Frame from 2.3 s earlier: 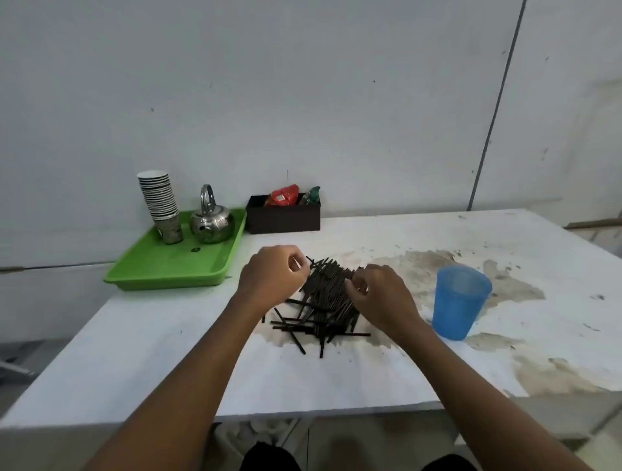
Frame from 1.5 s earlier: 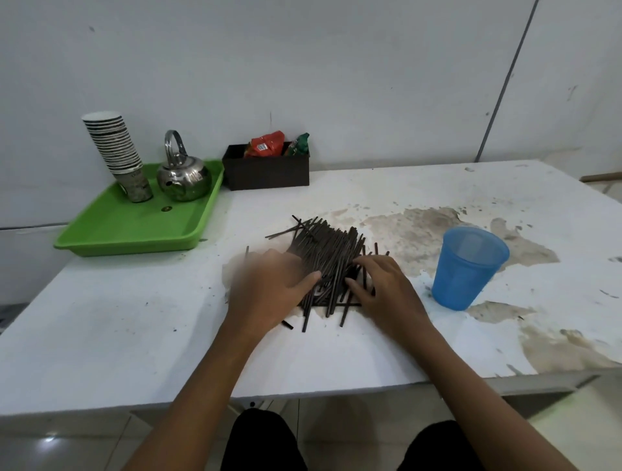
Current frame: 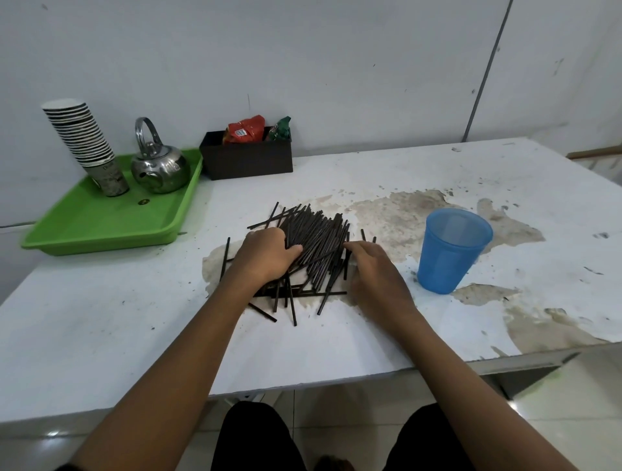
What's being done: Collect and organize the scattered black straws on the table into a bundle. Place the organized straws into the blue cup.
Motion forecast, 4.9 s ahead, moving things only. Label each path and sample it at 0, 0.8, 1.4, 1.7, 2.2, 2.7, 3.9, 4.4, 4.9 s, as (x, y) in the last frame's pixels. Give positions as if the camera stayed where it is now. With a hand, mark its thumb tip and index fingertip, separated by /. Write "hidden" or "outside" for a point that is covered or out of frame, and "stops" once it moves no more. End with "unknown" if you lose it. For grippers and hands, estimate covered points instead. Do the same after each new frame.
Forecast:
bundle of black straws: (288, 238) (288, 193) (294, 228) (305, 227) (306, 239) (301, 254) (403, 170) (445, 163) (444, 196)
left hand: (301, 243)/(280, 257) (295, 205)/(309, 210) (297, 236)/(307, 226) (313, 241)/(322, 239) (318, 243)/(321, 252) (314, 238)/(319, 225) (409, 128)/(426, 123) (447, 119)/(467, 136) (462, 158)/(484, 180)
right hand: (362, 273)/(348, 240) (376, 260)/(351, 234) (345, 212)/(330, 186) (314, 184)/(302, 170) (298, 186)/(283, 200) (295, 221)/(280, 226) (425, 258)/(470, 225) stops

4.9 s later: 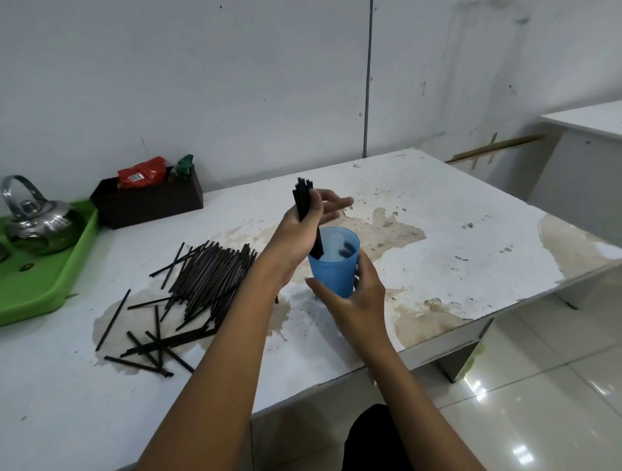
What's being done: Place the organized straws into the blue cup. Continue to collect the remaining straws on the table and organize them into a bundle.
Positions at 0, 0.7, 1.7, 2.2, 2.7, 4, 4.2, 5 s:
bundle of black straws: (309, 219) (332, 245) stops
bundle of black straws: hidden hidden (214, 269) (202, 257) (168, 235) (189, 258) (186, 255) (184, 263)
left hand: (317, 184)/(342, 200) (287, 228)/(291, 210) (235, 273)/(211, 270) (206, 241)/(211, 263) (171, 227)/(186, 231) (204, 247)/(205, 277) (197, 243)/(208, 276) (202, 253)/(202, 253)
right hand: (308, 276)/(346, 239) (309, 296)/(355, 264) (262, 302)/(255, 280) (257, 293)/(254, 281) (256, 297)/(252, 282) (222, 246)/(183, 223) (204, 241)/(178, 213) (193, 268)/(166, 240)

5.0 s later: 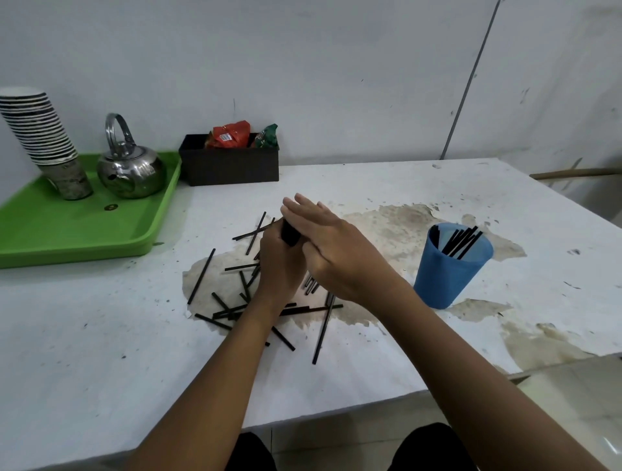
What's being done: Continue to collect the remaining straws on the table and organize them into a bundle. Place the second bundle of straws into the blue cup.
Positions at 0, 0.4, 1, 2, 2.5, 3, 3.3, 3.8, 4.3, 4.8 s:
bundle of black straws: (291, 233) (300, 232) (320, 204) (443, 211) (448, 225) (454, 240) (454, 240) hidden hidden hidden
left hand: (308, 226)/(314, 226) (320, 223)/(320, 245) (334, 169)/(348, 189) (448, 156)/(468, 177) (479, 203)/(491, 205) (455, 212)/(454, 194) (449, 201)/(455, 180) (311, 268)/(313, 259) (245, 288)/(233, 264) (280, 249)/(274, 240)
right hand: (312, 240)/(285, 205) (324, 228)/(304, 197) (437, 264)/(517, 225) (422, 273)/(460, 246) (423, 272)/(459, 245) (421, 272)/(457, 243) (421, 273)/(450, 253) (366, 328)/(372, 316) (291, 307)/(278, 294) (324, 277)/(316, 267)

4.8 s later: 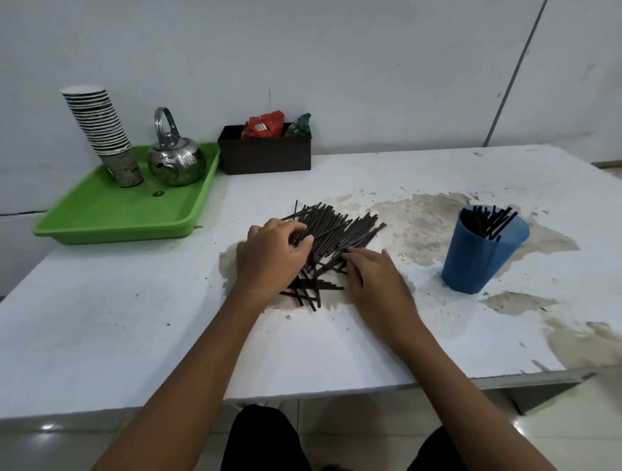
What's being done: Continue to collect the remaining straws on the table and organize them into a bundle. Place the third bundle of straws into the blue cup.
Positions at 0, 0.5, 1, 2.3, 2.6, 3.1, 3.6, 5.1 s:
blue plastic cup: (481, 252) (481, 252) (481, 252) (481, 252) (481, 252) (481, 252) (481, 252) (455, 247)
bundle of black straws: hidden (311, 221) (308, 224) (295, 190) (290, 196) (294, 200) (304, 198) (486, 166)
left hand: (310, 233)/(304, 226) (333, 229)/(312, 220) (318, 217)/(305, 219) (308, 187)/(307, 201) (303, 188)/(302, 202) (302, 194)/(302, 204) (315, 184)/(323, 195) (518, 132)/(506, 157)
right hand: (352, 263)/(345, 252) (363, 259)/(353, 239) (356, 258)/(352, 236) (316, 183)/(301, 146) (315, 185)/(292, 170) (308, 190)/(291, 170) (367, 219)/(364, 189) (430, 254)/(489, 219)

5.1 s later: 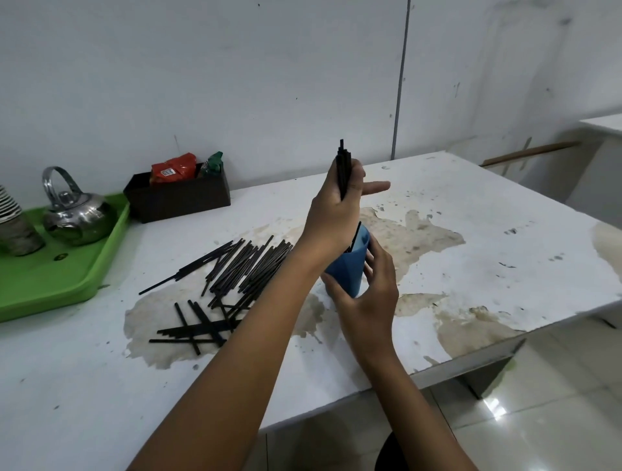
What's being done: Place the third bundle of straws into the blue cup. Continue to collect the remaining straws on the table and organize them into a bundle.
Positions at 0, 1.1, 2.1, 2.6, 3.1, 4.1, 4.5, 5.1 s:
bundle of black straws: (345, 189) (341, 231) hidden hidden hidden hidden hidden hidden
bundle of black straws: (196, 329) (196, 329) (201, 331) (207, 327) (225, 327) (204, 310) (181, 283) (188, 285)
left hand: (360, 158)/(361, 179) (330, 196)/(347, 187) (175, 331)/(188, 314) (216, 328)/(218, 288) (223, 330)/(222, 320) (191, 322)/(209, 318) (188, 287)/(206, 292) (192, 289)/(212, 298)
right hand: (322, 275)/(367, 233) (324, 273)/(365, 231) (252, 318)/(248, 318) (264, 315)/(244, 302) (286, 305)/(262, 288) (295, 303)/(266, 287) (277, 289)/(243, 269) (243, 271)/(193, 244)

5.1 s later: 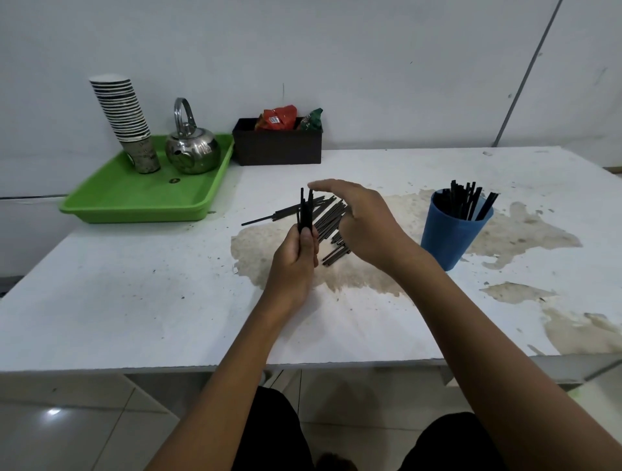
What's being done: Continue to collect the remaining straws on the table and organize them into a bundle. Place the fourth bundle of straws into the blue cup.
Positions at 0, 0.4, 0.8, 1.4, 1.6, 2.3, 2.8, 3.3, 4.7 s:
blue plastic cup: (454, 230) (454, 230) (454, 230) (454, 230) (455, 235) (469, 236) (452, 232) stops
bundle of black straws: (306, 221) (308, 225) (311, 223) (413, 153) (462, 145) (470, 201) (467, 201) hidden hidden
bundle of black straws: (290, 211) (290, 211) (290, 211) (290, 211) (290, 211) (290, 211) (290, 211) (311, 205) (324, 207)
left hand: (306, 226)/(322, 239) (310, 227)/(324, 239) (314, 226)/(326, 241) (411, 140)/(440, 149) (457, 131)/(485, 148) (494, 195)/(496, 192) (439, 184)/(424, 148) (309, 215)/(292, 201) (322, 215)/(308, 213)
right hand: (357, 220)/(316, 185) (345, 223)/(302, 190) (363, 219)/(342, 183) (443, 242)/(506, 219) (439, 245)/(476, 222) (440, 245)/(468, 222) (421, 271)/(437, 255) (367, 244)/(362, 228) (369, 246)/(364, 222)

